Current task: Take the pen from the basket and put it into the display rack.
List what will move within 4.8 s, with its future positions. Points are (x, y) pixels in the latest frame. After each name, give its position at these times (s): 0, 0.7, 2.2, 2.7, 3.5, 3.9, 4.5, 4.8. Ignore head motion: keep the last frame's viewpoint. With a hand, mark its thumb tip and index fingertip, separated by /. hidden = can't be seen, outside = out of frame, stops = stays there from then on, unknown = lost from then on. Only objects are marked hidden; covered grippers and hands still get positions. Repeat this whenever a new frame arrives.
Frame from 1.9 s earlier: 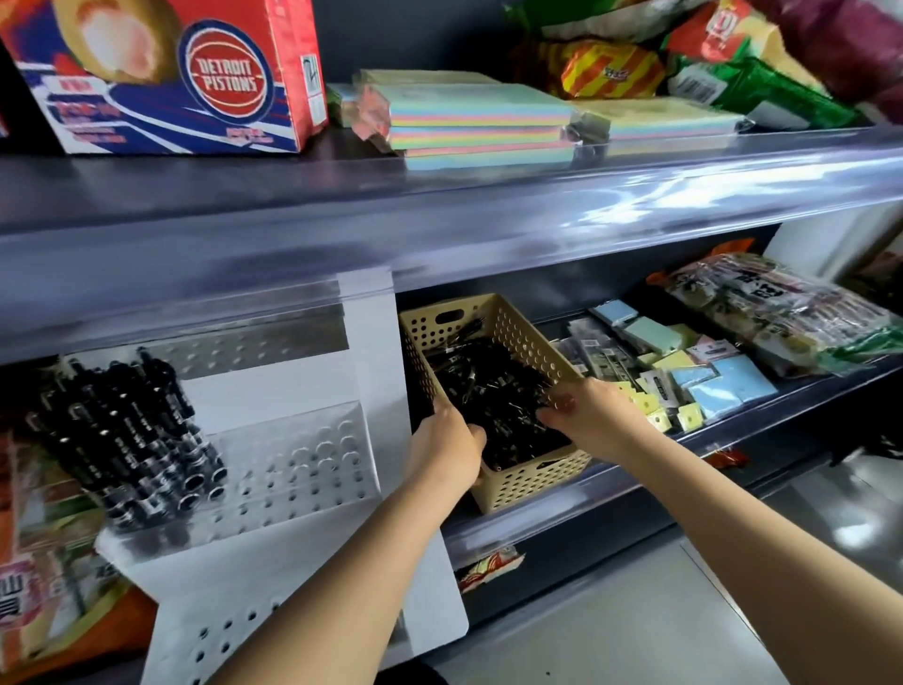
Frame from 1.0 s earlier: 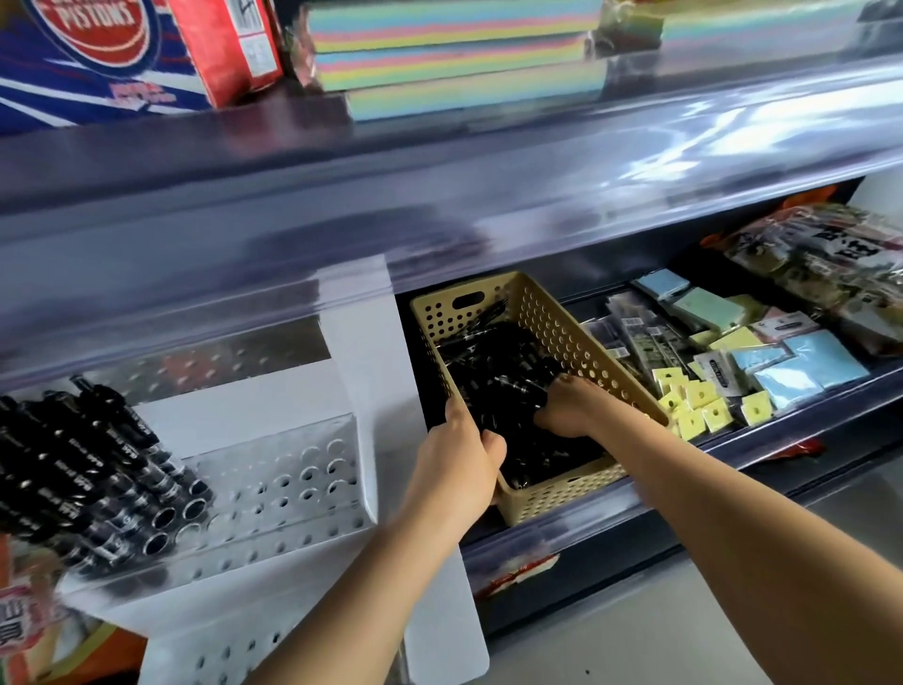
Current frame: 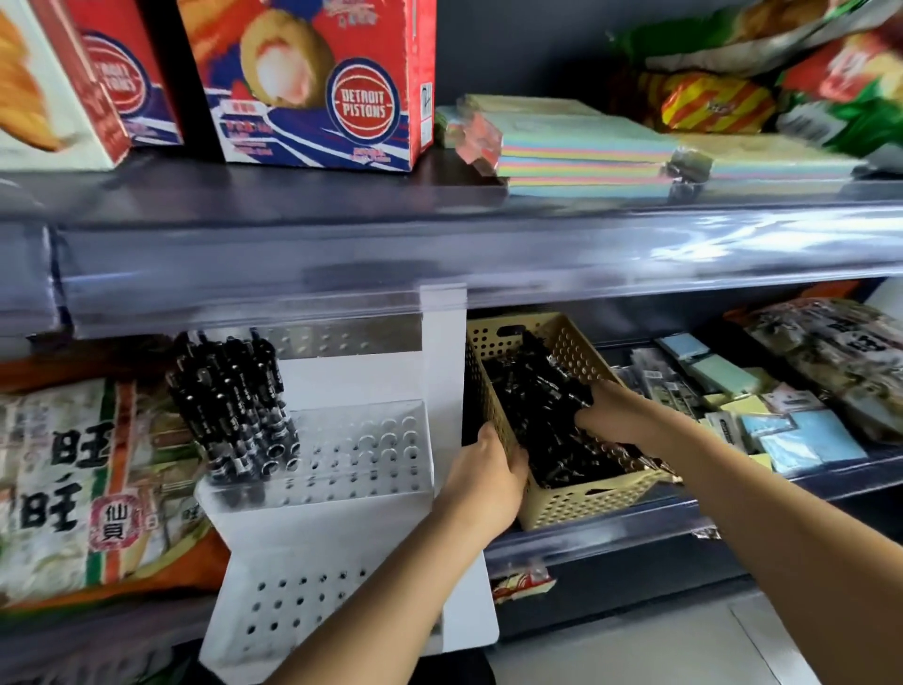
bunch of black pens: (567, 395) (557, 524) (146, 536) (172, 514) (162, 528) (165, 532) (146, 543) (131, 584)
black retractable pen: hidden hidden (332, 458) (277, 393) (246, 397) (249, 413) (241, 418) (241, 418)
left hand: (529, 440)/(510, 438) (531, 478)/(562, 486) (177, 490)/(174, 520) (195, 459)/(193, 478) (204, 463)/(185, 493) (204, 466)/(188, 495) (170, 483)/(170, 494) (181, 533)/(172, 559)
right hand: (582, 418)/(581, 414) (511, 563)/(545, 599) (323, 404)/(305, 405) (284, 336)/(284, 332) (249, 374)/(258, 373) (254, 411)/(269, 419) (257, 435)/(278, 425) (199, 491)/(204, 517)

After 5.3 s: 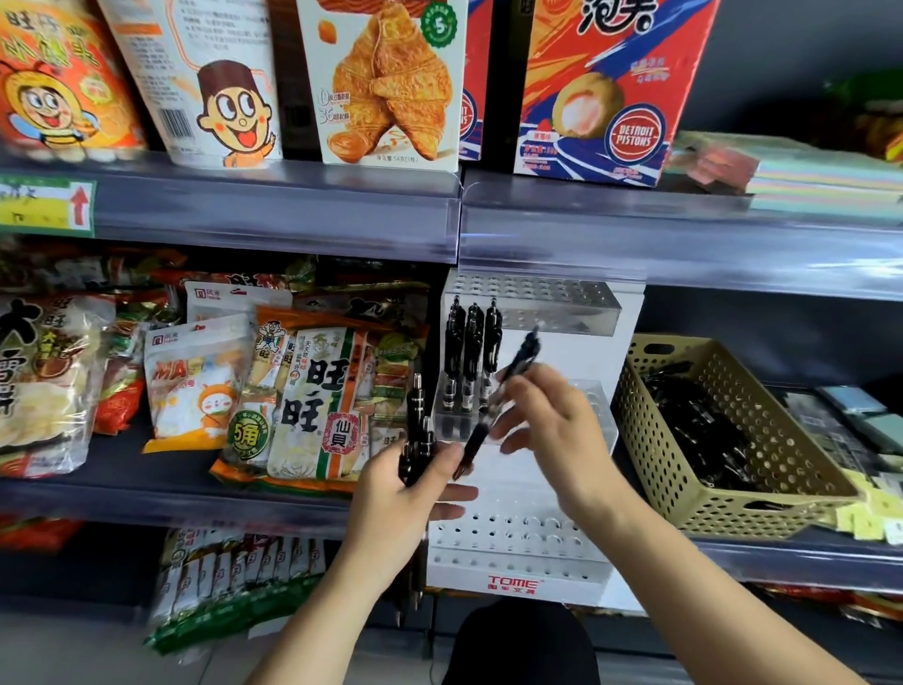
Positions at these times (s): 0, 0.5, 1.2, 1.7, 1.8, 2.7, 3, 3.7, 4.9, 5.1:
bunch of black pens: (416, 466) (394, 454) (396, 455) (398, 454) (396, 454) (407, 438) (414, 442) (440, 434) (417, 405) (416, 405)
black retractable pen: (498, 401) (525, 339) (488, 364) (488, 365) (489, 366) (489, 366) (490, 364) hidden hidden hidden
black retractable pen: hidden hidden hidden hidden hidden hidden (425, 463) (529, 406) (513, 339) (506, 357)
left hand: (459, 447)/(459, 443) (433, 423)/(419, 435) (437, 424)/(419, 438) (410, 413)/(429, 429) (411, 410)/(426, 428) (445, 397)/(424, 420) (406, 378)/(439, 399) (488, 428)/(485, 435) (445, 400)/(431, 413) (445, 402)/(437, 414)
right hand: (510, 382)/(493, 395) (540, 322)/(531, 323) (496, 370)/(498, 385) (493, 368)/(497, 386) (496, 371)/(500, 387) (491, 353)/(499, 363) (456, 408)/(471, 411) (529, 378)/(550, 383) (519, 325)/(520, 338) (511, 341)/(514, 359)

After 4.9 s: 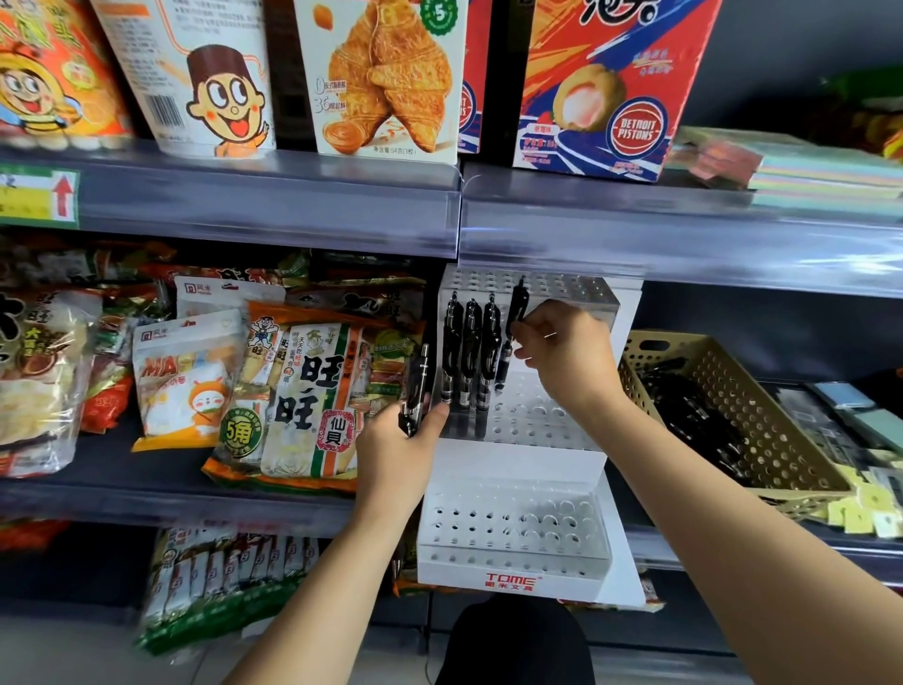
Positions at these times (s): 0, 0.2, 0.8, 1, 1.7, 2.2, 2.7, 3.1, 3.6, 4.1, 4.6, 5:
bunch of black pens: (413, 403) (413, 403) (424, 422) (455, 457) hidden hidden hidden hidden hidden hidden hidden hidden
black retractable pen: (511, 336) (503, 354) (505, 350) (505, 350) (505, 350) (505, 350) hidden hidden hidden hidden hidden hidden
black retractable pen: hidden hidden (428, 436) (464, 443) (542, 340) (511, 345) (504, 356) (506, 358) (506, 358) (506, 358) hidden hidden
black retractable pen: hidden hidden hidden hidden (403, 448) (402, 440) (406, 435) (409, 477) (447, 471) (542, 340) (508, 349) (504, 360)
left hand: (442, 397)/(428, 410) (442, 399)/(433, 412) (429, 412)/(462, 429) (468, 427)/(494, 458) (419, 411)/(430, 454) (433, 422)/(421, 398) (435, 413)/(425, 395) (360, 372)/(416, 376) (434, 362)/(493, 359) (455, 425)/(428, 384) (443, 420)/(429, 389) (441, 420)/(429, 387)
right hand: (516, 322)/(518, 334) (509, 337)/(512, 356) (496, 387)/(497, 400) (474, 408)/(470, 421) (563, 313)/(573, 315) (513, 322)/(522, 326) (503, 343)/(514, 351) (508, 360)/(512, 365) (449, 434)/(460, 440) (572, 301)/(571, 307) (519, 320)/(518, 328) (513, 334)/(513, 348)

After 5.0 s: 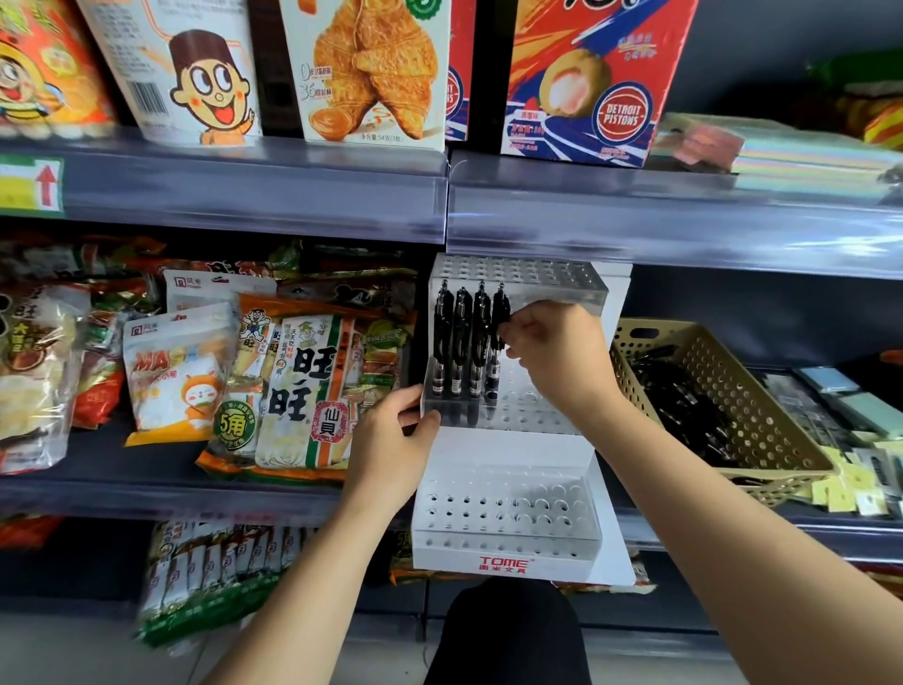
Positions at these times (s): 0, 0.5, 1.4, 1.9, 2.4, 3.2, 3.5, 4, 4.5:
bunch of black pens: hidden hidden hidden hidden (683, 405) (704, 377) (736, 358) (740, 399) (708, 436)
left hand: (434, 407)/(422, 375) (435, 407)/(421, 375) (705, 439)/(682, 404) (650, 426)/(635, 407) (657, 427)/(649, 418) (654, 433)/(635, 413) (665, 417)/(643, 415) (785, 373)/(757, 385) (732, 381)/(747, 400)
right hand: (504, 321)/(504, 334) (505, 333)/(506, 346) (766, 429)/(757, 424) (704, 418)/(717, 411) (670, 426)/(701, 391) (705, 389)/(708, 382) (725, 361)/(718, 340) (730, 402)/(718, 401) (726, 459)/(696, 451)

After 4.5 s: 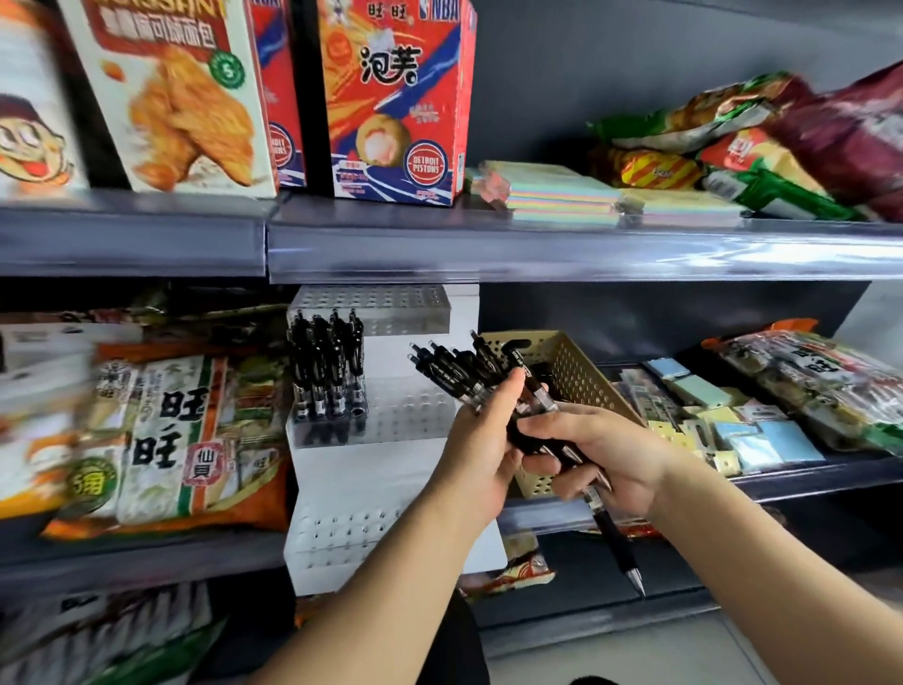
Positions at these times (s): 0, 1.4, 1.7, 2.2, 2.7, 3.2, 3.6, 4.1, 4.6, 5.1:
bunch of black pens: (515, 417) (381, 432) (261, 417) (236, 420) (236, 415) (244, 413) (245, 414) (241, 412) (242, 407) (305, 415)
black retractable pen: hidden (474, 398) (448, 373) (398, 339) (372, 369) (363, 376) (354, 382) stops
black retractable pen: hidden hidden hidden hidden hidden hidden hidden hidden (287, 378) (356, 407)
left hand: (527, 370)/(548, 385) (404, 447)/(402, 449) (294, 418)/(297, 428) (275, 411)/(267, 430) (272, 406)/(268, 424) (280, 406)/(274, 423) (281, 407)/(277, 425) (279, 401)/(271, 420) (303, 404)/(291, 400) (352, 427)/(354, 425)
right hand: (521, 432)/(506, 430) (457, 366)/(443, 388) (445, 350)/(437, 381) (375, 351)/(395, 334) (358, 372)/(378, 369) (349, 381)/(377, 385) (334, 385)/(371, 391) (356, 362)/(371, 376) (348, 351)/(379, 384) (373, 383)/(371, 389)

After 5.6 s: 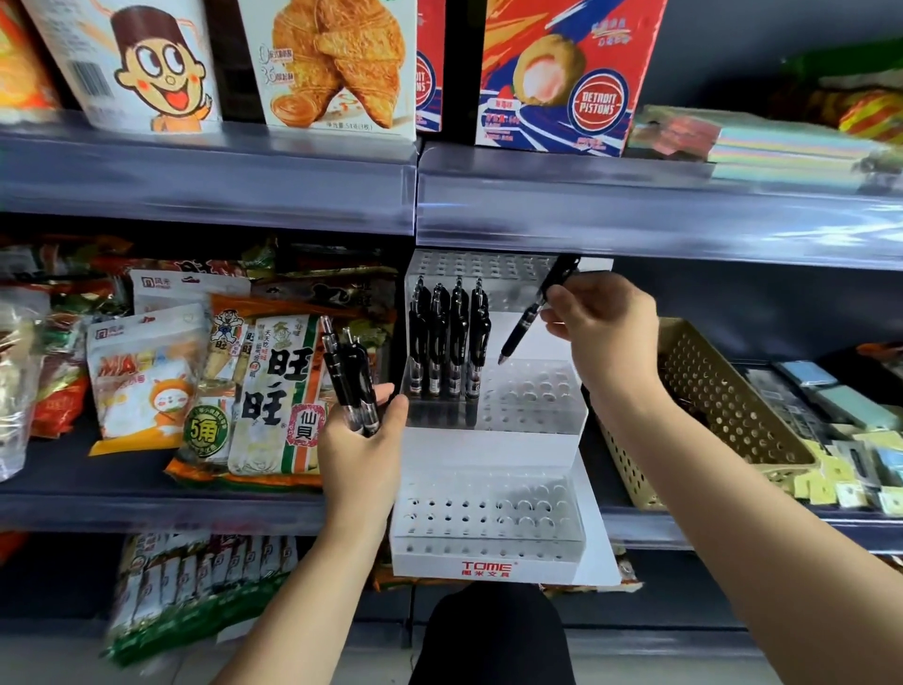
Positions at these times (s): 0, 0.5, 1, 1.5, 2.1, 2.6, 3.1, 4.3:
bunch of black pens: (356, 391) (368, 389) (360, 383) (411, 407) (438, 423) (438, 426) (417, 404) (366, 392)
black retractable pen: (533, 311) (496, 318) (494, 337) (494, 337) (494, 337) (494, 337) (494, 337) hidden
black retractable pen: hidden hidden hidden hidden (476, 439) (505, 424) (529, 348) (494, 344)
left hand: (401, 392)/(395, 386) (413, 392)/(406, 387) (400, 387)/(400, 377) (465, 419)/(475, 404) (485, 419)/(500, 425) (482, 438)/(480, 460) (467, 412)/(458, 422) (402, 397)/(396, 391)
right hand: (553, 289)/(556, 288) (502, 306)/(501, 309) (495, 329)/(510, 314) (476, 356)/(474, 361) (488, 398)/(496, 398) (505, 374)/(537, 376) (556, 318)/(550, 321) (504, 333)/(502, 332)

